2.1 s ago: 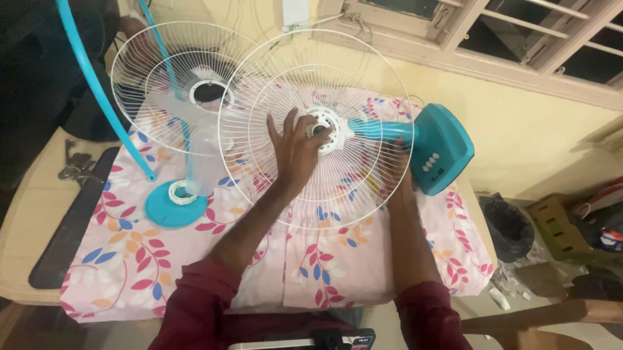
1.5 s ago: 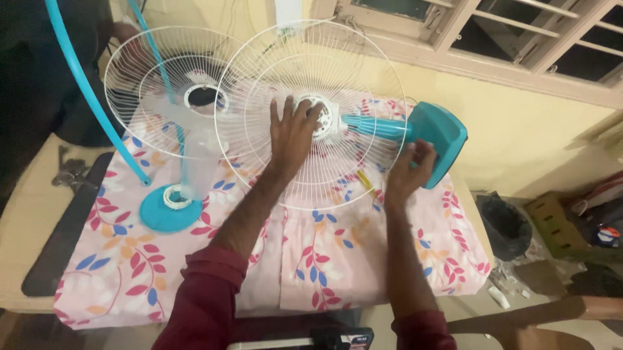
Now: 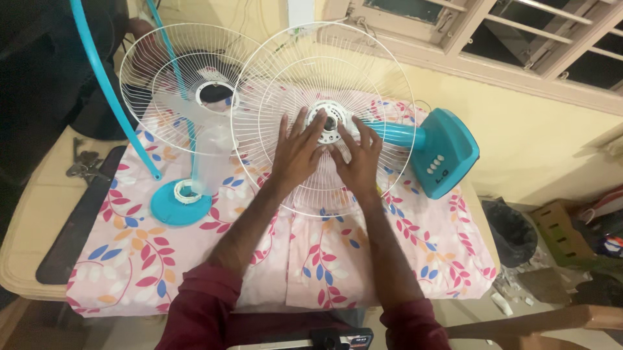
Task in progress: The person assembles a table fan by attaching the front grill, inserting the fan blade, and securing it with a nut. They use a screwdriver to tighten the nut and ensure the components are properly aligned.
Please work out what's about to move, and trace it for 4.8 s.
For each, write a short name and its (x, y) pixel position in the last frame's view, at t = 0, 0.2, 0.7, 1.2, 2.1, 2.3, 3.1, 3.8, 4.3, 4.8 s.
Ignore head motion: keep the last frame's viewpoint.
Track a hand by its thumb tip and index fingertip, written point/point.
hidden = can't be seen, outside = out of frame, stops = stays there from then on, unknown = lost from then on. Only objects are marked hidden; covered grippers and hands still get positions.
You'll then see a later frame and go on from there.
left hand: (323, 149)/(323, 113) (328, 147)/(321, 114) (325, 149)/(324, 116) (323, 147)/(321, 114) (326, 151)/(322, 120) (325, 152)/(322, 119) (299, 141)/(304, 123) (243, 132)/(253, 111) (215, 138)/(204, 120) (196, 174)/(193, 165)
right hand: (330, 148)/(339, 125) (330, 146)/(338, 127) (332, 130)/(338, 126) (330, 132)/(336, 126) (331, 133)/(338, 122) (329, 133)/(338, 119) stops

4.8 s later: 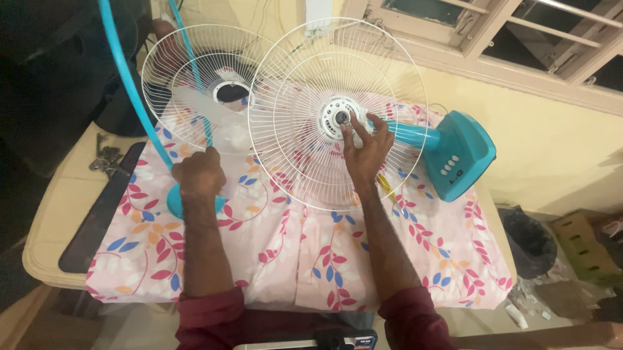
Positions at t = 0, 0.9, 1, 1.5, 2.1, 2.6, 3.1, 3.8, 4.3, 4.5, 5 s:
white plastic ring nut: hidden hidden hidden (318, 155) (304, 133) (322, 139) (331, 178) (333, 181) (344, 134) (351, 133) (346, 127)
left hand: (212, 169)/(210, 159) (212, 159)/(214, 132) (227, 152)/(238, 119) (309, 161)/(331, 146) (293, 137)/(305, 121) (302, 149)/(319, 141) (314, 155)/(328, 142) (338, 194)/(337, 166) (347, 145)/(348, 118) (352, 144)/(355, 120) (355, 140)/(351, 112)
right hand: (343, 128)/(353, 115) (345, 128)/(354, 114) (345, 128)/(354, 115) (346, 130)/(355, 117) (345, 133)/(353, 121) (347, 133)/(355, 121) (346, 133)/(356, 122) (347, 136)/(356, 124) (351, 141)/(355, 121) stops

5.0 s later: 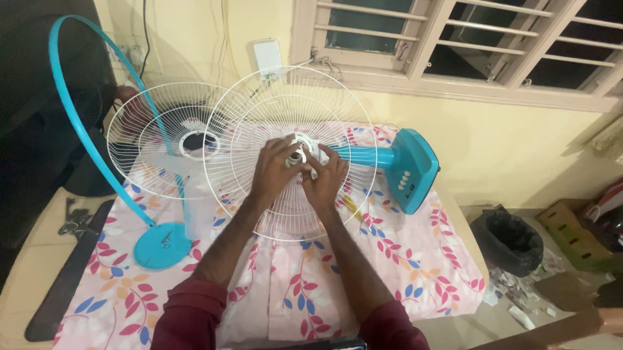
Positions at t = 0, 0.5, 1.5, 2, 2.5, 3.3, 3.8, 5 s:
left hand: (307, 168)/(298, 143) (306, 167)/(292, 137) (288, 166)/(288, 142) (285, 163)/(290, 140) (285, 163)/(290, 140) (287, 163)/(290, 140) (286, 163)/(289, 138) (279, 159)/(280, 135)
right hand: (305, 169)/(304, 150) (295, 168)/(306, 143) (297, 166)/(300, 144) (296, 165)/(301, 146) (295, 165)/(302, 146) (295, 166)/(302, 146) (294, 166)/(301, 145) (293, 174)/(307, 150)

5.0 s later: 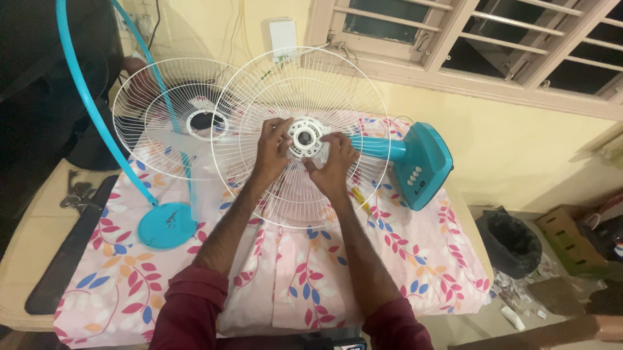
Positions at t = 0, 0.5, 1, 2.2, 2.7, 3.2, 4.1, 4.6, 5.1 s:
left hand: (290, 144)/(294, 119) (291, 144)/(296, 121) (297, 148)/(296, 122) (289, 144)/(294, 129) (303, 152)/(297, 118) (290, 152)/(302, 124) (294, 151)/(302, 124) (295, 145)/(296, 128) (303, 152)/(300, 126)
right hand: (303, 161)/(320, 137) (303, 162)/(320, 135) (300, 163)/(320, 131) (299, 163)/(315, 128) (301, 164)/(316, 128) (302, 163)/(316, 128) (302, 164)/(315, 131) (302, 165)/(315, 132) (301, 165)/(310, 126)

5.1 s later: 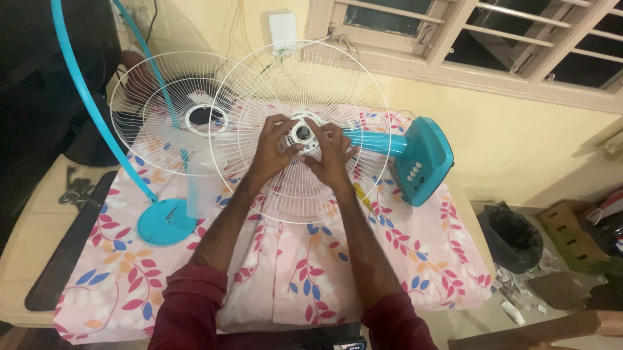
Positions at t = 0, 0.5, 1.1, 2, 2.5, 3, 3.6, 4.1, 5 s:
left hand: (300, 148)/(298, 122) (290, 134)/(293, 123) (300, 146)/(297, 118) (301, 148)/(296, 123) (286, 146)/(295, 123) (295, 144)/(297, 121) (296, 152)/(298, 125) (298, 151)/(293, 113) (299, 160)/(293, 121)
right hand: (299, 161)/(308, 122) (298, 159)/(314, 131) (298, 159)/(313, 126) (298, 162)/(306, 124) (301, 161)/(313, 121) (299, 161)/(309, 125) (306, 146)/(303, 114) (295, 142)/(311, 120) (302, 144)/(304, 116)

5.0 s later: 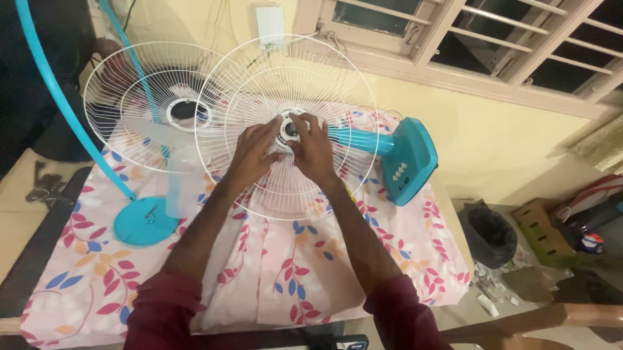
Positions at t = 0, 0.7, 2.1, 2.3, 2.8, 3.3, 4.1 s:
right hand: (289, 143)/(291, 114) (283, 142)/(298, 118) (292, 145)/(290, 107) (283, 142)/(296, 108) (292, 145)/(286, 108) (281, 140)/(293, 110) (281, 141)/(304, 107)

